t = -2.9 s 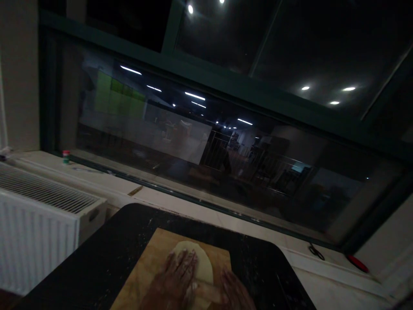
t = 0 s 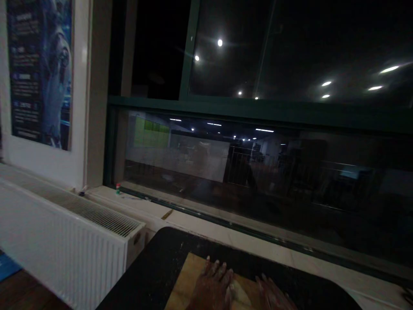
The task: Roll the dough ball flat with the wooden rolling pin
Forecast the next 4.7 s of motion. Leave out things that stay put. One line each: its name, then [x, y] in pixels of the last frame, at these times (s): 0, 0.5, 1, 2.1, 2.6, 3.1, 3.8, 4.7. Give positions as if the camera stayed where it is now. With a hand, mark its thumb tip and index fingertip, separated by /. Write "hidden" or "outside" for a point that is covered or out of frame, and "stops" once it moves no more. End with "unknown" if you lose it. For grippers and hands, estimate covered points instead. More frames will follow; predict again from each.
wooden rolling pin: [241, 297] outside outside [237, 306] [234, 295] [226, 273] outside [227, 277]
left hand: [231, 289]/[234, 272] outside/[238, 301] outside [220, 309]/[227, 288] [222, 288]/[224, 275] [212, 256]/[215, 254] unknown

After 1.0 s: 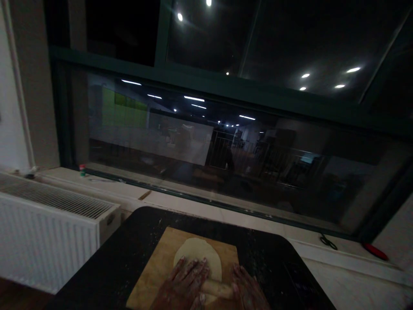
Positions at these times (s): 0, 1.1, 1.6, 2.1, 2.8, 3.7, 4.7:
wooden rolling pin: [214, 288] [208, 263] [207, 255] [201, 240] [205, 272] [202, 244] [211, 272]
left hand: [200, 291]/[209, 272] [194, 268]/[200, 251] [196, 252]/[199, 242] [189, 229]/[192, 227] unknown
right hand: [233, 291]/[226, 277] [222, 250]/[216, 242] [219, 236]/[216, 236] [210, 219]/[213, 223] [224, 280]/[220, 262] [206, 221]/[212, 223] [229, 273]/[222, 260]

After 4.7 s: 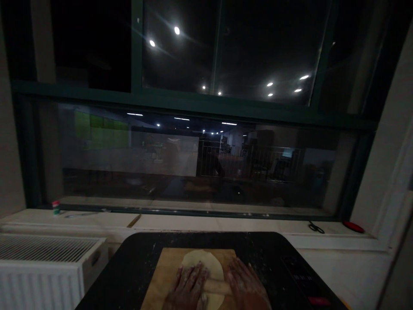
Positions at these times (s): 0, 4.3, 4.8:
wooden rolling pin: [214, 287] [216, 269] [212, 277]
left hand: [200, 291]/[207, 272] [199, 262]/[202, 252] [199, 277]/[202, 263]

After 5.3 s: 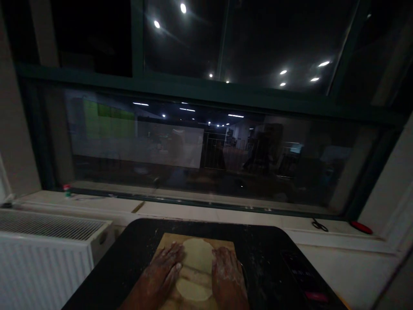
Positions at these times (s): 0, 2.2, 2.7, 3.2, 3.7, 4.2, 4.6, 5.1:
wooden rolling pin: [194, 276] [203, 264] [204, 266] [204, 268] [207, 266] [204, 295] [207, 269] [199, 251]
left hand: [177, 268]/[185, 253] [190, 244]/[198, 231] unknown
right hand: [219, 263]/[213, 253] [222, 249]/[219, 240] unknown

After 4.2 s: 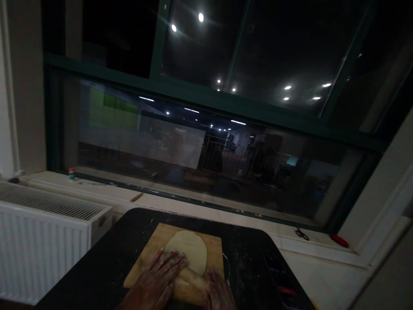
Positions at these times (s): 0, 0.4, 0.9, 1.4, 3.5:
wooden rolling pin: [190, 277] [196, 257] [190, 242] [192, 255] [190, 238]
left hand: [173, 281]/[187, 262] [188, 254]/[193, 239] [176, 229]/[182, 221] [179, 242]/[184, 227] [181, 222]/[184, 218]
right hand: [205, 286]/[203, 272] [212, 247]/[205, 237] [199, 212]/[198, 217] unknown

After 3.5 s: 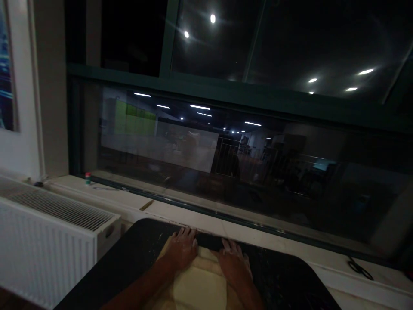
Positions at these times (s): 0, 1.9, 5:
wooden rolling pin: [205, 263] [210, 260] [216, 294]
left hand: [194, 240]/[197, 234] [206, 236]/[204, 230] outside/[205, 290]

